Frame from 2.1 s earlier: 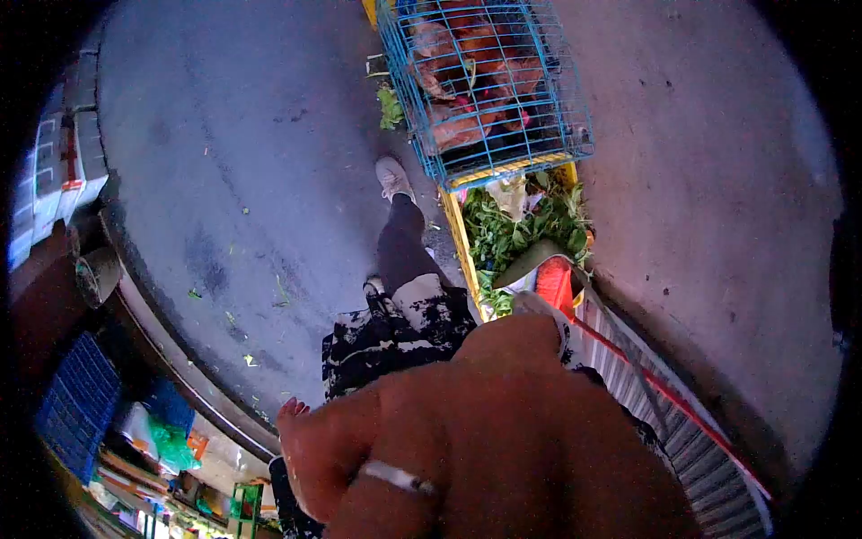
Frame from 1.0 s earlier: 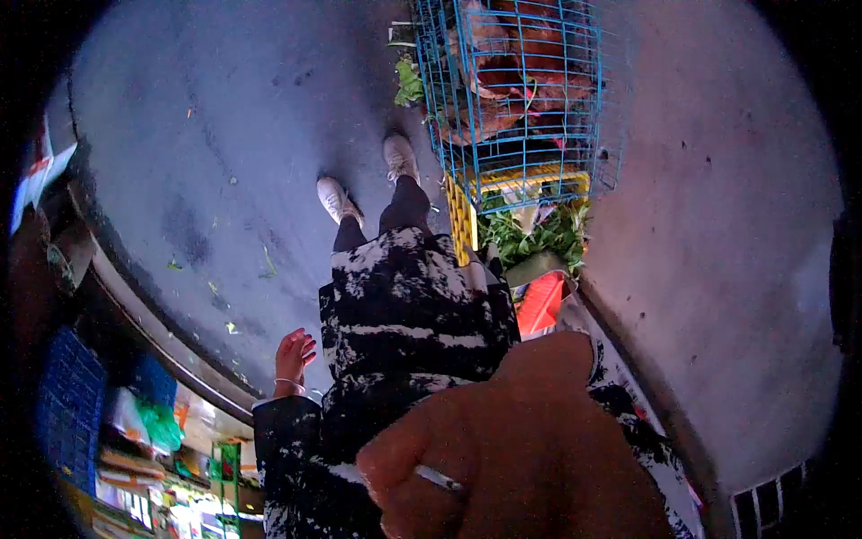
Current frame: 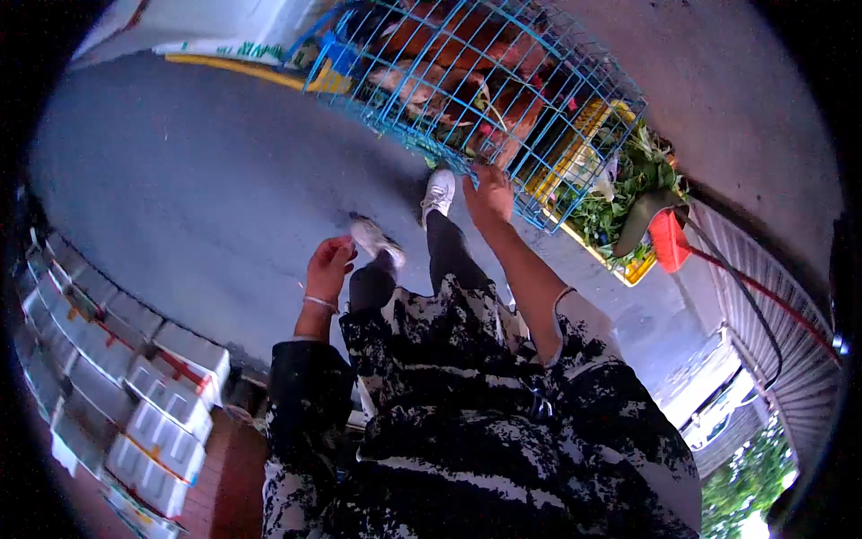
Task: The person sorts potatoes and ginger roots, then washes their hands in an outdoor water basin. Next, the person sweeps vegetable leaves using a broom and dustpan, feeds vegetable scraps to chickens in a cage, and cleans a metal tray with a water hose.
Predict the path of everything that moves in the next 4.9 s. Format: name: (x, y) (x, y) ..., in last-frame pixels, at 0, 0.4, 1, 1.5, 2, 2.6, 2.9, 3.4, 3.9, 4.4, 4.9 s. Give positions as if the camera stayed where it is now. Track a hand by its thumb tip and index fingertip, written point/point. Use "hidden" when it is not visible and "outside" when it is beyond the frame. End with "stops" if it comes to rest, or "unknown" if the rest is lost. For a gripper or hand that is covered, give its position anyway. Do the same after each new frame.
rectangular metal tray: hidden hidden hidden hidden (487, 131) (477, 142) (479, 145) (494, 108) (570, 220) (645, 223) (674, 192)
blue wire cage lid: (455, 70) (455, 70) outside outside outside outside outside (537, 26) (501, 54) (535, 101) (535, 101)
clump of leafy vegetable scraps: hidden hidden hidden hidden (483, 131) (473, 147) (470, 156) (485, 111) (543, 172) (580, 207) (580, 207)
left hand: (348, 244)/(347, 238) (391, 144)/(402, 112) outside outside outside outside outside outside outside (401, 148)/(406, 129) (415, 213)/(413, 203)
right hand: (465, 179)/(474, 164) (454, 173)/(470, 170) (511, 119)/(524, 125) (503, 125)/(507, 137) (453, 96)/(447, 101) (450, 134)/(448, 134) (456, 133)/(456, 133) (432, 132)/(433, 125) (555, 307)/(572, 298) (658, 274)/(648, 264) (674, 233)/(668, 234)

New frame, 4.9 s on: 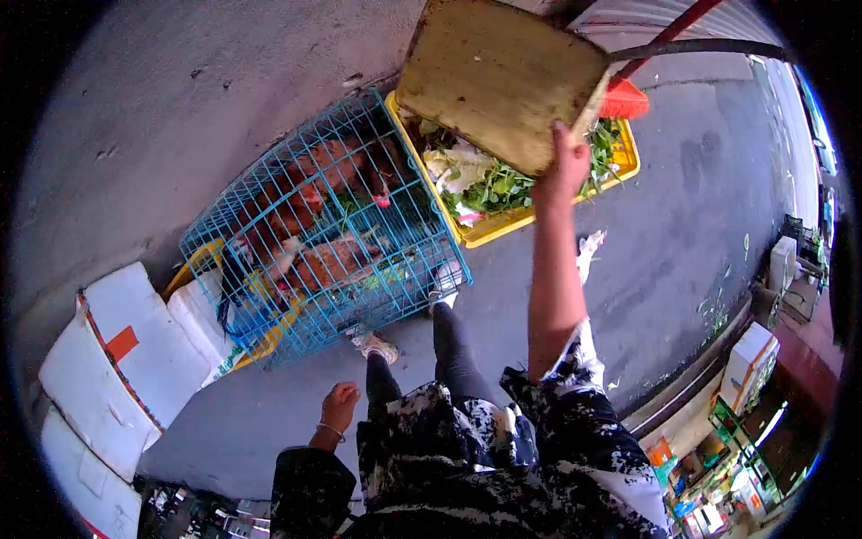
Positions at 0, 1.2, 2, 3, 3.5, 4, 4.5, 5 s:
rectangular metal tray: (501, 81) (523, 224) (714, 361) (784, 264) (798, 258) (808, 244) (810, 243) (803, 236)
left hand: (358, 394)/(353, 385) (411, 368)/(409, 347) (681, 367)/(679, 351) (786, 258)/(780, 258) (799, 253)/(795, 254) (809, 239)/(805, 240) (810, 240)/(806, 240) (802, 231)/(800, 231)
right hand: (558, 124)/(561, 128) (540, 299)/(545, 293) (688, 423)/(702, 420) (676, 409)/(675, 410) (788, 322)/(787, 321) (776, 319)/(775, 319) (802, 299)/(799, 299) (800, 305)/(798, 305)

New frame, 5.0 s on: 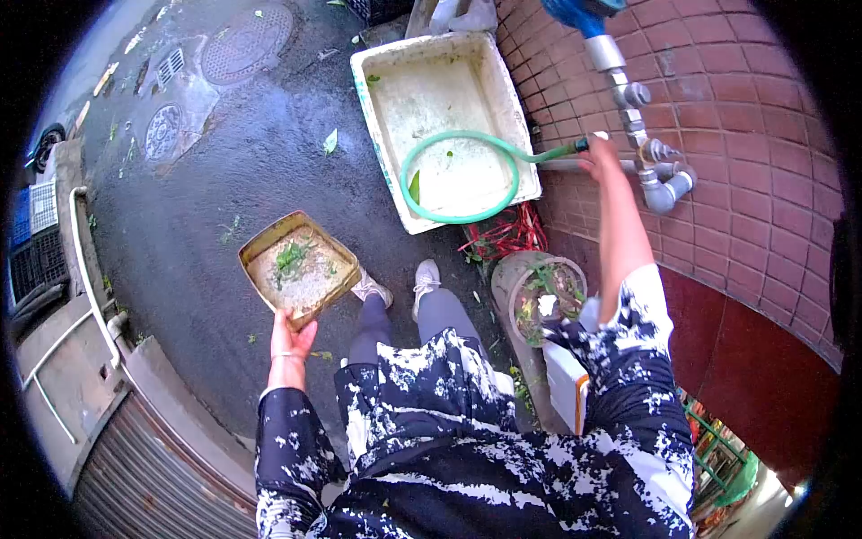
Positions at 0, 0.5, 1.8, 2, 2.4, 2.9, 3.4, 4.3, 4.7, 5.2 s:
rectangular metal tray: (299, 268) (305, 206) (286, 151) (283, 156) (283, 160) (289, 153) (288, 150) (291, 92) (280, 90) (284, 117)
green water hose: (471, 136) (452, 129) (385, 107) (383, 113) (389, 114) (395, 111) (399, 110) (417, 101) (422, 97) (414, 101)
small tap handle: (598, 137) (615, 131) stops
left hand: (287, 307)/(294, 304) (294, 234)/(298, 238) (287, 174)/(289, 179) (284, 180)/(285, 184) (284, 184)/(282, 190) (284, 178)/(287, 182) (283, 179)/(284, 181) (293, 130)/(268, 123) (273, 119)/(254, 125) (280, 155)/(281, 156)
right hand: (589, 135)/(585, 139) (507, 176)/(523, 175) (373, 181)/(371, 172) (365, 177)/(365, 170) (357, 173)/(355, 167) (358, 169)/(357, 164) (367, 168)/(366, 163) (384, 150)/(386, 146) (389, 144)/(389, 137) (383, 155)/(382, 147)

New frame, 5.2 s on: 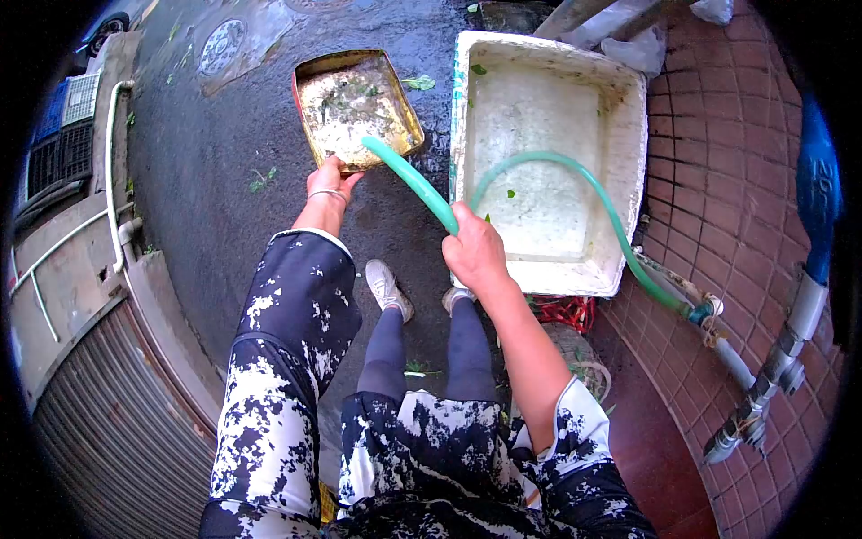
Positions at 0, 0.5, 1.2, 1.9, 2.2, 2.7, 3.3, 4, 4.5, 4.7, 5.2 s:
rectangular metal tray: (356, 108) (347, 115) (351, 126) (360, 132) (360, 132) (350, 130) (308, 93) (85, 187) (254, 268) (354, 283) (517, 389)
green water hose: (521, 158) (516, 156) (515, 157) (524, 160) (526, 160) (531, 161) (608, 291) stops
small tap handle: (713, 306) (713, 306) (713, 306) (713, 306) (713, 306) (713, 306) (713, 306) (701, 324) (694, 287) (691, 271) (679, 230)
left hand: (340, 157)/(342, 155) (329, 162)/(329, 159) (333, 165)/(326, 166) (335, 163)/(333, 167) (336, 165)/(333, 170) (335, 163)/(323, 168) (271, 150)/(257, 106) (93, 292)/(48, 274) (210, 275)/(229, 274) (314, 283)/(329, 290) (511, 369)/(498, 385)
right hand: (456, 236)/(459, 223) (461, 224)/(465, 217) (454, 225)/(458, 214) (442, 235)/(444, 223) (441, 235)/(442, 224) (450, 233)/(450, 223) (609, 309)/(630, 297) (718, 340)/(721, 334) (520, 408)/(522, 401) (447, 461)/(445, 461) (373, 469)/(368, 467)

